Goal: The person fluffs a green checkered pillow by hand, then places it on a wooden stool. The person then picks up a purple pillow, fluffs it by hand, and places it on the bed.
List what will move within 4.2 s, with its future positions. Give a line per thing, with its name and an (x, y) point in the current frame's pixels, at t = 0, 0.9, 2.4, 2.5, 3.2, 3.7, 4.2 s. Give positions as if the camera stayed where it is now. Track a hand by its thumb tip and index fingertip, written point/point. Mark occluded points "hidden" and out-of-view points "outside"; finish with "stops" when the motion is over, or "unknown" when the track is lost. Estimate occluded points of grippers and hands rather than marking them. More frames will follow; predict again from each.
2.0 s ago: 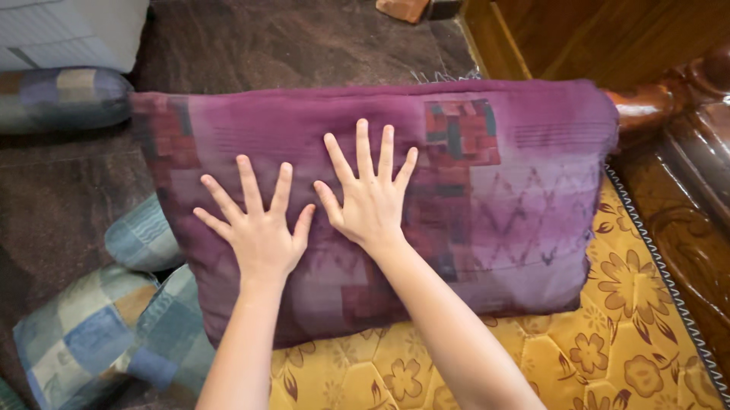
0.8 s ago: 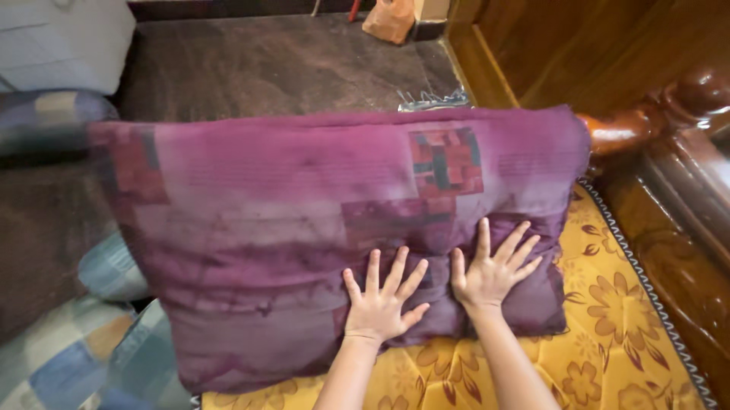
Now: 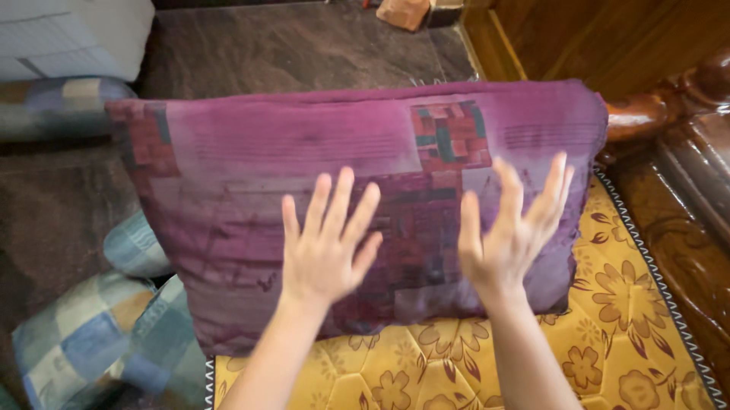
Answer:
purple patterned pillow: (371, 211) (369, 207) (356, 220) (359, 212) (359, 215) (352, 220) (344, 217)
left hand: (376, 234)/(370, 190) (365, 173)/(350, 125) (418, 249)/(413, 209) (421, 248)/(415, 208) (428, 264)/(427, 222) (416, 267)/(414, 225) (404, 271)/(408, 237)
right hand: (470, 200)/(501, 169) (433, 241)/(450, 211) (448, 283)/(462, 259) (457, 288)/(473, 269) (471, 300)/(497, 289) (464, 303)/(490, 292) (456, 300)/(483, 292)

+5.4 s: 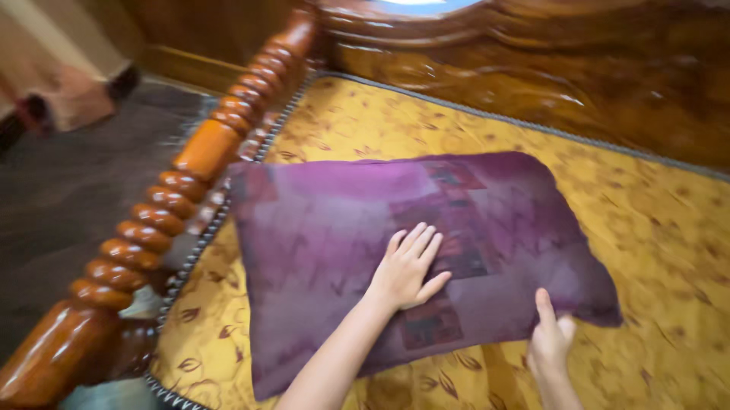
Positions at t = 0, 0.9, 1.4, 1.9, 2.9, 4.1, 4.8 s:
purple patterned pillow: (416, 260) (428, 270) (427, 260) (428, 249) (425, 255) (433, 256) (435, 255)
left hand: (446, 274)/(436, 233) (442, 325)/(429, 273) (406, 322)/(416, 265) (449, 325)/(443, 288) (445, 272)/(436, 282) (426, 265)/(417, 274) (425, 261)/(416, 268)
right hand: (538, 291)/(536, 287) (469, 266)/(479, 238) (472, 271)/(483, 244) (470, 294)/(477, 279) (453, 273)/(466, 285) (509, 292)/(520, 319) (514, 299)/(535, 335)

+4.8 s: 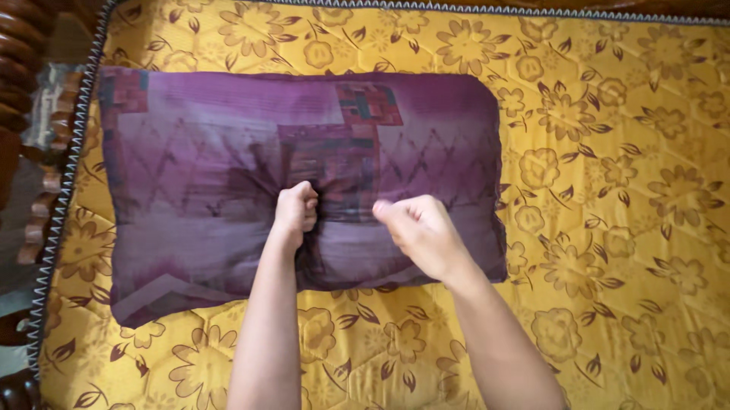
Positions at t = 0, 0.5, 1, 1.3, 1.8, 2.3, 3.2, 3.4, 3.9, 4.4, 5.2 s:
purple patterned pillow: (306, 188) (306, 186) (302, 185) (308, 181) (313, 182) (305, 177) (306, 137) (304, 134) (310, 141) (313, 139) (327, 139)
left hand: (313, 193)/(303, 205) (365, 192)/(357, 213) (332, 134)/(323, 150) (335, 134)/(326, 150) (347, 132)/(343, 150) (325, 251)/(336, 196) (292, 105)/(300, 122) (289, 109)/(293, 128) (329, 128)/(325, 147) (272, 94)/(257, 107) (269, 87)/(264, 102)
right hand: (388, 211)/(414, 242) (381, 169)/(390, 183) (374, 181)/(382, 196) (373, 123)/(385, 134) (373, 125)/(374, 137) (366, 116)/(372, 131) (404, 104)/(409, 122) (413, 62)/(425, 87) (362, 97)/(368, 112) (362, 92)/(368, 107) (294, 61)/(308, 69)

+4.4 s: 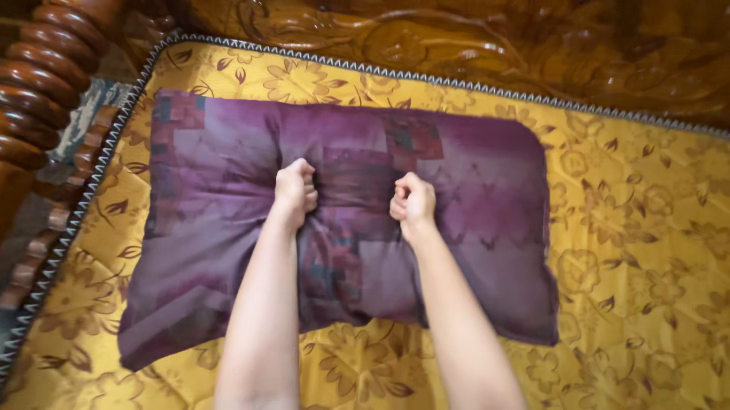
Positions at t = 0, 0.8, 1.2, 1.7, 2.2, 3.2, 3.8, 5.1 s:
purple patterned pillow: (344, 219) (359, 219) (358, 214) (360, 218) (373, 217) (351, 225) (353, 225) (330, 219)
left hand: (308, 168)/(292, 180) (307, 162)/(300, 178) (226, 184)/(213, 197) (230, 187)/(221, 198) (227, 188)/(229, 199) (290, 235)/(285, 256) (349, 225)/(344, 239) (431, 206)/(425, 222)
right hand: (402, 177)/(407, 194) (334, 137)/(348, 147) (333, 137)/(345, 147) (266, 154)/(281, 168) (250, 147)/(250, 154) (385, 214)/(391, 225) (424, 259)/(431, 277) (510, 179)/(500, 209)

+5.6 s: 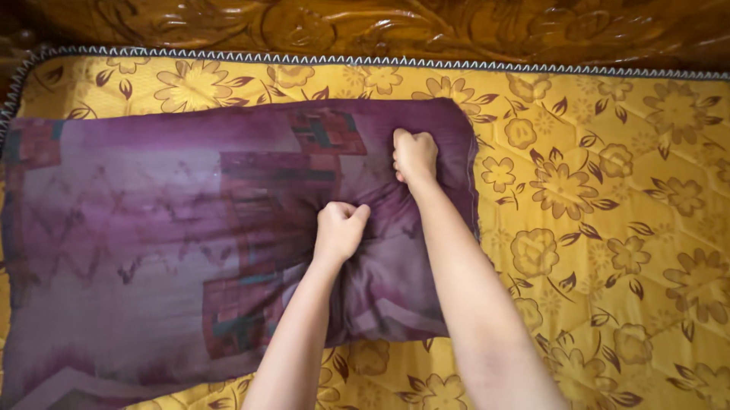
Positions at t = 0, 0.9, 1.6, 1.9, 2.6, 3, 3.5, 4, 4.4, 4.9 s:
purple patterned pillow: (245, 239) (243, 240) (265, 242) (263, 253) (215, 323) (230, 273) (232, 300) (273, 237) (271, 255) (226, 301)
left hand: (365, 208)/(359, 225) (343, 147)/(347, 161) (362, 274)/(359, 240) (237, 356)/(258, 322) (159, 295)/(134, 220) (192, 247)/(165, 174) (334, 299)/(260, 211) (346, 288)/(302, 203) (343, 288)/(297, 203) (54, 306)/outside
right hand: (398, 137)/(396, 152) (380, 152)/(380, 158) (348, 293)/(355, 243) (388, 340)/(370, 292) (473, 258)/(459, 160) (296, 233)/(309, 167) (316, 208)/(352, 114) (440, 191)/(454, 150) (407, 220)/(414, 162) (232, 219)/(247, 170)

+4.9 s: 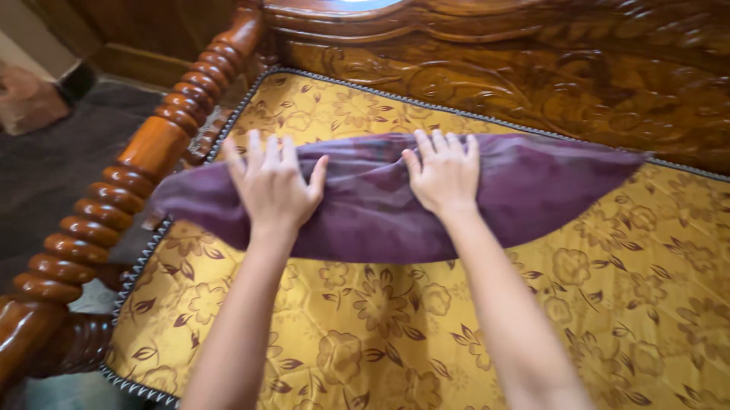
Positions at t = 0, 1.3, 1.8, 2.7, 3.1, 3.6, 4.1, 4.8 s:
purple patterned pillow: (388, 196) (393, 196) (398, 185) (404, 186) (402, 194) (413, 194) (418, 188) (424, 185)
left hand: (323, 158)/(281, 135) (372, 207)/(355, 159) (360, 196)/(377, 171) (384, 175)/(388, 137) (396, 209)/(400, 167) (394, 206)/(398, 165) (365, 176)/(365, 197) (370, 192)/(370, 210)
right hand: (405, 152)/(419, 130) (427, 200)/(433, 146) (461, 191)/(467, 168) (516, 165)/(526, 140) (515, 165)/(505, 186) (469, 150)/(472, 174) (434, 167)/(439, 176) (389, 175)/(385, 187)

